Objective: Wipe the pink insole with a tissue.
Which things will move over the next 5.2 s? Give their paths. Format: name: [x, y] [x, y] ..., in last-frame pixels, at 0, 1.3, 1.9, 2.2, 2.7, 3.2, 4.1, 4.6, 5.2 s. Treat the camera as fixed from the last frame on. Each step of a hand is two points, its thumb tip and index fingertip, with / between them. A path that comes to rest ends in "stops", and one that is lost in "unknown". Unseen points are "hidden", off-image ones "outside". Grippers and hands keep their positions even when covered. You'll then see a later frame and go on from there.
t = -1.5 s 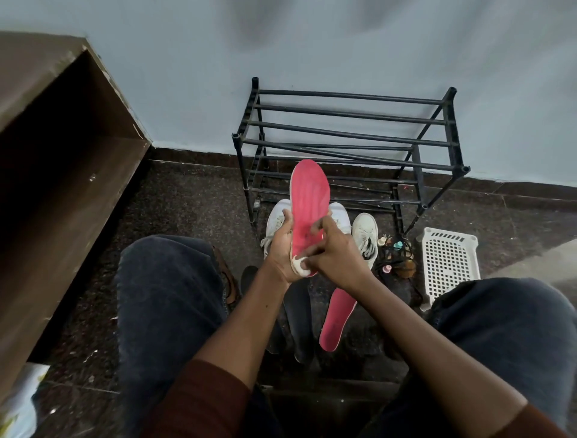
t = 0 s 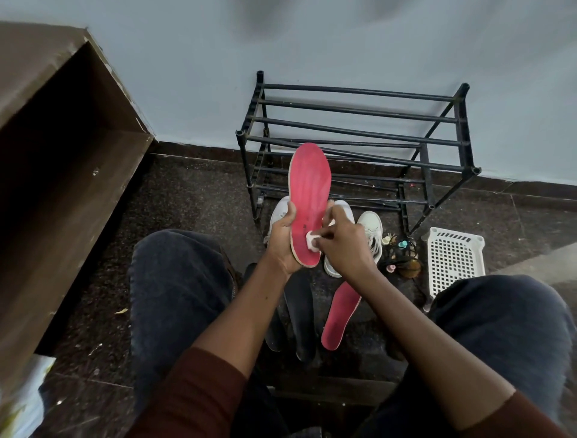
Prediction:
pink insole: [308, 205] [319, 230] [320, 230] [321, 228] [320, 227] [320, 228] [314, 219] [309, 218] [299, 217]
crumpled white tissue: [313, 240] [298, 256] [315, 225] [306, 246] [310, 213] [311, 230] [302, 240] [310, 243] [312, 258]
left hand: [293, 203]/[331, 209] [305, 225]/[333, 227] [311, 223]/[337, 226] [313, 220]/[337, 225] [310, 221]/[335, 221] [310, 220]/[335, 222] [302, 211]/[333, 216] [296, 211]/[333, 218] [282, 209]/[312, 213]
right hand: [317, 241]/[324, 226] [305, 253]/[310, 232] [321, 224]/[333, 209] [316, 243]/[322, 223] [321, 213]/[328, 199] [319, 227]/[331, 209] [310, 240]/[314, 223] [315, 239]/[322, 225] [318, 258]/[310, 252]

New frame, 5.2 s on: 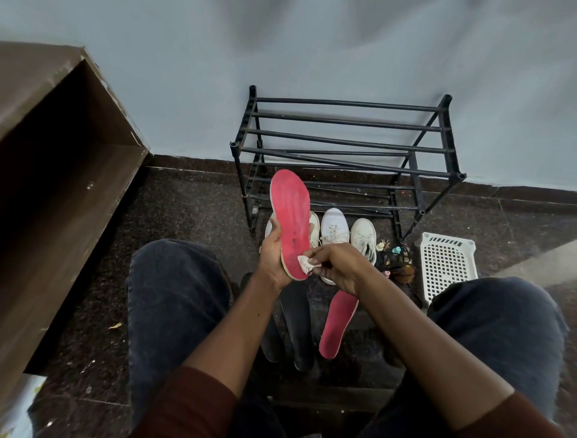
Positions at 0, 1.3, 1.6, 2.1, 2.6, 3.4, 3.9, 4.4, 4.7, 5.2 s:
pink insole: [293, 224] [307, 241] [304, 245] [310, 245] [310, 250] [310, 262] [308, 267] stops
crumpled white tissue: [307, 264] [315, 239] [309, 267] [320, 237] [315, 247] [313, 245] [311, 242] [316, 250] [311, 270] [322, 253]
left hand: [276, 217]/[305, 220] [297, 242]/[316, 232] [296, 245]/[313, 234] [300, 249]/[319, 238] [298, 255]/[315, 242] [299, 265]/[314, 257] [298, 270]/[316, 260] [294, 274]/[317, 263] [295, 272]/[314, 263] [303, 272]/[319, 265]
right hand: [312, 264]/[304, 257] [324, 237]/[315, 232] [315, 265]/[308, 260] [321, 239]/[321, 236] [317, 249]/[315, 248] [315, 248]/[315, 249] [311, 244]/[314, 242] [316, 251]/[320, 253] [317, 272]/[318, 275] [329, 257]/[326, 260]

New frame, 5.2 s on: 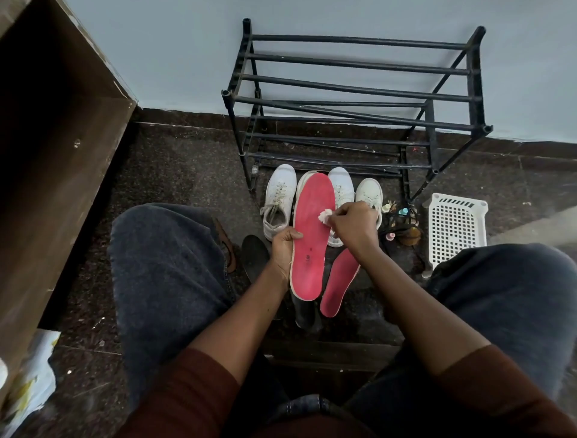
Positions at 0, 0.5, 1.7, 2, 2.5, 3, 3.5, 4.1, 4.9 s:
pink insole: [311, 237] [313, 237] [319, 242] [318, 240] [325, 238] [326, 233] [323, 225] [324, 232] [312, 220]
crumpled white tissue: [325, 217] [332, 210] [325, 233] [328, 212] [319, 201] [311, 221] [309, 219] [326, 201] [302, 223]
left hand: [304, 238]/[321, 230] [307, 232]/[322, 231] [303, 221]/[333, 228] [302, 220]/[330, 222] [313, 213]/[342, 215] [314, 214]/[336, 214] [309, 205]/[334, 209] [309, 208]/[340, 209] [293, 202]/[327, 203]
right hand: [333, 221]/[330, 225] [339, 212]/[335, 217] [334, 231]/[333, 236] [333, 212]/[332, 218] [324, 200]/[323, 202] [315, 217]/[314, 221] [314, 218]/[311, 219] [330, 202]/[331, 206] [308, 220]/[299, 213]

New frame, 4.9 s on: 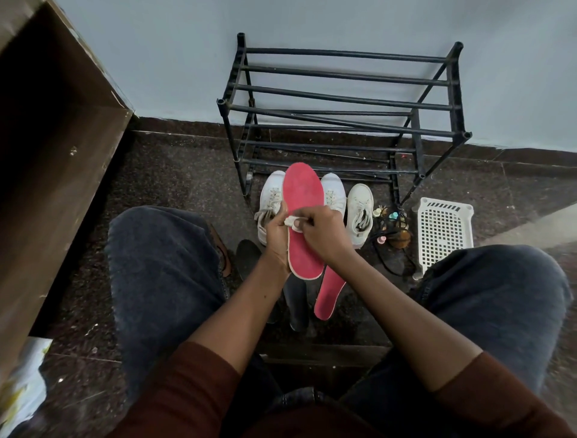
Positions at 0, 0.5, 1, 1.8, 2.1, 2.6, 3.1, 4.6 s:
pink insole: [304, 220] [299, 208] [286, 206] [286, 212] [285, 227] [300, 248] [308, 260] [308, 256]
crumpled white tissue: [294, 223] [300, 223] [299, 234] [291, 238] [300, 234] [298, 232] [318, 211] [327, 204]
left hand: [285, 204]/[318, 204] [275, 193]/[311, 198] [266, 193]/[298, 193] [267, 177]/[307, 184] [273, 181]/[310, 185] [288, 207]/[310, 200] [318, 213]/[333, 215] [296, 210]/[326, 214]
right hand: [299, 220]/[291, 214] [307, 219]/[298, 217] [309, 228]/[302, 230] [293, 238]/[291, 235] [302, 232]/[300, 237] [299, 233]/[294, 223] [322, 210]/[318, 206] [330, 203]/[330, 197]

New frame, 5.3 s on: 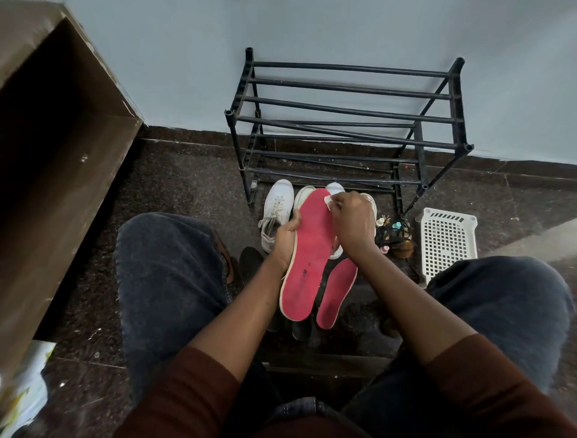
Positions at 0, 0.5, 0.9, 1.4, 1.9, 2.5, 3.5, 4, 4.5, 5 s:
pink insole: [309, 254] [309, 257] [310, 254] [317, 249] [305, 226] [309, 246] [297, 223] [304, 232] [309, 241] [306, 242]
crumpled white tissue: [330, 201] [315, 239] [327, 211] [337, 200] [329, 215] [320, 235] [311, 238] [315, 222] [322, 195] [289, 243]
left hand: [299, 213]/[326, 213] [294, 219]/[326, 228] [295, 214]/[319, 221] [300, 209]/[325, 208] [286, 188]/[307, 191] [294, 203]/[326, 208] [275, 187]/[301, 186] [283, 193]/[317, 199] [294, 199]/[326, 202] [297, 200]/[326, 210]
right hand: [336, 199]/[336, 201] [321, 239]/[323, 246] [330, 212]/[331, 207] [341, 201]/[339, 197] [333, 228]/[325, 234] [326, 239]/[315, 233] [313, 236]/[310, 233] [320, 221]/[315, 217] [329, 193]/[325, 188] [297, 247]/[293, 241]

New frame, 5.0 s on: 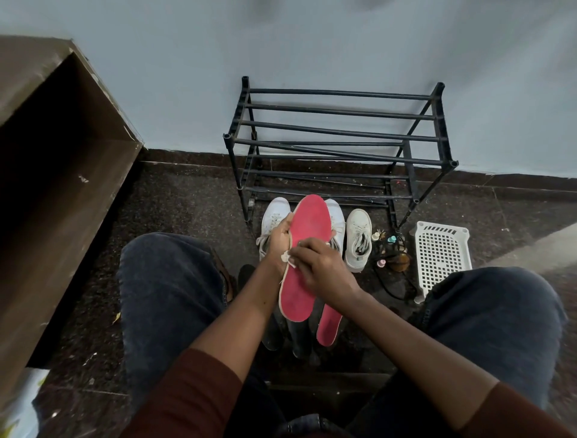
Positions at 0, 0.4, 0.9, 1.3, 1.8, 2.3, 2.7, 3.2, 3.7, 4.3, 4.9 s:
pink insole: [304, 257] [307, 262] [313, 263] [313, 264] [312, 264] [308, 261] [310, 260] [309, 266] [301, 256] [291, 235] [294, 237]
crumpled white tissue: [288, 258] [300, 221] [308, 229] [331, 202] [324, 213] [334, 203] [325, 207] [310, 228] [300, 259] [316, 235] [303, 235]
left hand: [293, 217]/[322, 226] [311, 220]/[318, 222] [307, 221]/[331, 226] [295, 213]/[342, 227] [311, 209]/[341, 222] [298, 214]/[336, 224] [300, 215]/[330, 220] [294, 221]/[327, 226] [279, 217]/[311, 225] [262, 207]/[282, 205] [264, 206]/[301, 201]
right hand: [295, 262]/[290, 256] [305, 218]/[306, 220] [317, 228]/[313, 227] [340, 200]/[339, 201] [312, 218]/[314, 215] [346, 210]/[337, 197] [328, 213]/[325, 205] [316, 233]/[315, 232] [307, 263]/[301, 259] [315, 231]/[311, 231] [310, 237]/[301, 231]

